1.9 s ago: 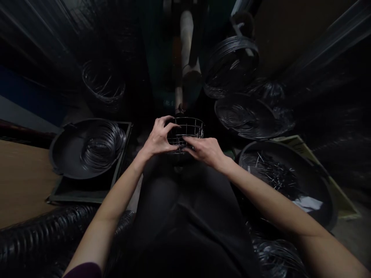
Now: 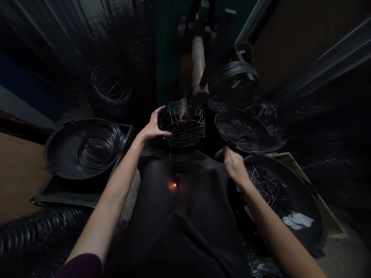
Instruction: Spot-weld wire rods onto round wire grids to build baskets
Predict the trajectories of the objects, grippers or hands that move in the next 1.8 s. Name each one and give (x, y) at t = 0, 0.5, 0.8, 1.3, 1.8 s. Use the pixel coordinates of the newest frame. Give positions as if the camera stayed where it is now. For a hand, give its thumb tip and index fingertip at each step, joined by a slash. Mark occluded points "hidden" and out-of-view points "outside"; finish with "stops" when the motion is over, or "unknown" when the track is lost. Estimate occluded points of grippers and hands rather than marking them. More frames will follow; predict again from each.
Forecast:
round wire grid basket: (181, 125) (177, 133) (179, 137) (188, 137) (187, 134)
short straight wire rod: hidden (205, 156) (179, 136) hidden hidden
left hand: (174, 133)/(166, 105) (168, 140)/(162, 120) (171, 146)/(174, 129) (182, 145)/(184, 128) (180, 139)/(181, 122)
right hand: (222, 145)/(212, 156) (206, 164)/(204, 155) (180, 141)/(180, 141) (194, 145)/(186, 137) (192, 138)/(186, 134)

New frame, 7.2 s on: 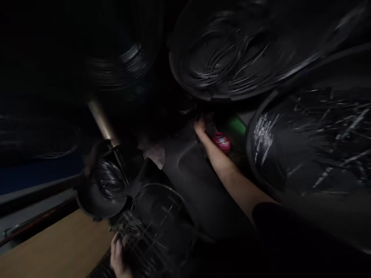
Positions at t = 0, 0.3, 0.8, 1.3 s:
round wire grid basket: (157, 230) (167, 236) outside (162, 247)
left hand: (120, 239)/(125, 228) (116, 253)/(124, 229) outside (122, 242)/(123, 229)
right hand: (193, 116)/(194, 112) (199, 137)/(198, 126) outside (158, 228)/(149, 210)

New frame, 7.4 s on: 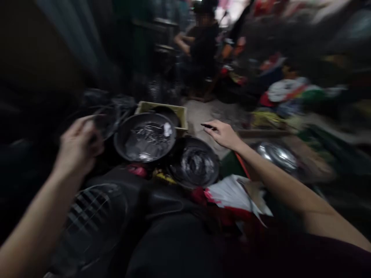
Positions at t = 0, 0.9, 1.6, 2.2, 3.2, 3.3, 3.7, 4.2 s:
round wire grid basket: (90, 224) (90, 224) (90, 224) (82, 245) (85, 238) (86, 238) (89, 232) (93, 232)
right hand: (205, 130)/(201, 126) (66, 107)/(67, 109) (71, 103)/(67, 105) (53, 224)/(50, 229) (70, 219)/(70, 213) (72, 220)/(71, 213) (85, 213)/(78, 211) (88, 211)/(88, 206)

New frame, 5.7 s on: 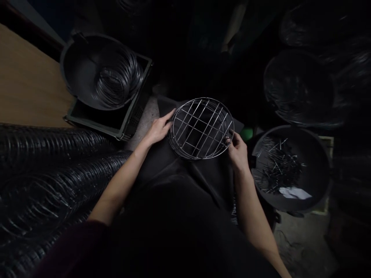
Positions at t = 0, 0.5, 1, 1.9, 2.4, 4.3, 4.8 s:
round wire grid basket: (202, 128) (202, 129) (200, 126) (208, 128) (205, 127) (213, 115) (207, 112)
right hand: (224, 136)/(224, 130) (230, 129)/(229, 125) (225, 135)/(224, 129) (228, 135)/(228, 139) (223, 137)/(226, 130) unknown

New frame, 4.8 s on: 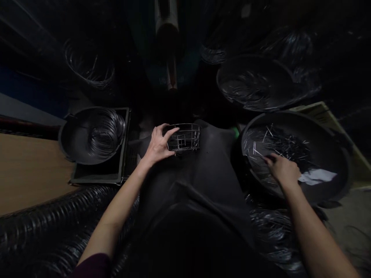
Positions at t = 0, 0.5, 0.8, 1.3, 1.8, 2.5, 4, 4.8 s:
round wire grid basket: (181, 137) (179, 125) (175, 114) (174, 103) (172, 104) (171, 97) (173, 109) (171, 104)
short straight wire rod: hidden (178, 131) (174, 119) (171, 103) hidden hidden hidden hidden
left hand: (175, 149)/(177, 126) (169, 139)/(169, 115) (166, 130)/(165, 108) (166, 118)/(164, 93) (167, 113)/(163, 88) (166, 103)/(161, 77) (168, 121)/(163, 99) (170, 111)/(165, 88)

